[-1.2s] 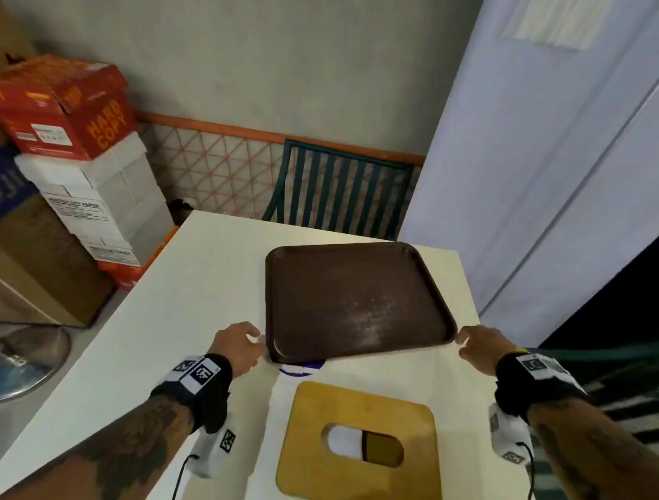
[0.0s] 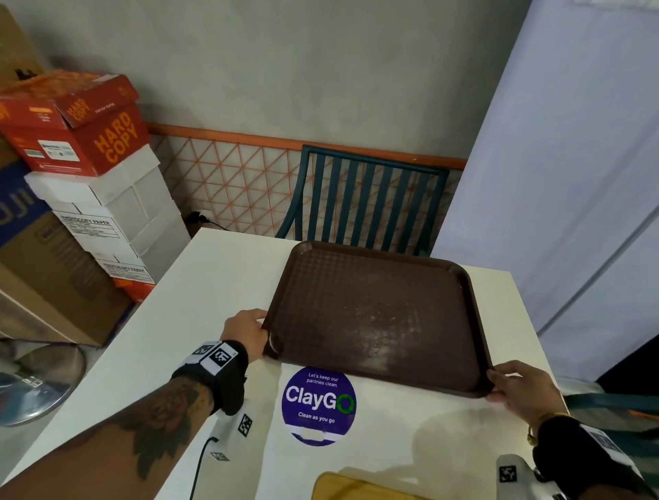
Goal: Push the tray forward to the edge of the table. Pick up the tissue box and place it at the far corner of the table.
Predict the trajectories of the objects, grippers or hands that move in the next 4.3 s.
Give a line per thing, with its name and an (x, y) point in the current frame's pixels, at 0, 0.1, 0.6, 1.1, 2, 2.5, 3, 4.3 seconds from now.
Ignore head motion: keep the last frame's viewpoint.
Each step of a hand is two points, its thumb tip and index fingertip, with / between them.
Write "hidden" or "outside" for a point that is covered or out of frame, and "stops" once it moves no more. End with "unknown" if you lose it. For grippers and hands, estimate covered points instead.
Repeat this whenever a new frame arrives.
yellow tissue box with wooden lid: (360, 491) (360, 491) (360, 491) (360, 491) (243, 419) (194, 381) (203, 294) (226, 229)
left hand: (263, 332)/(267, 317) (264, 332)/(266, 316) (266, 330)/(264, 315) (324, 486)/(321, 438) outside/(194, 370) (78, 456)/(133, 331) (76, 377)/(94, 372) (99, 365)/(111, 354)
right hand: (488, 377)/(490, 379) (486, 377)/(489, 378) (486, 366)/(486, 369) (477, 485)/(471, 458) outside/(211, 392) (161, 450)/(159, 359) (180, 312)/(177, 285) (216, 236)/(213, 230)

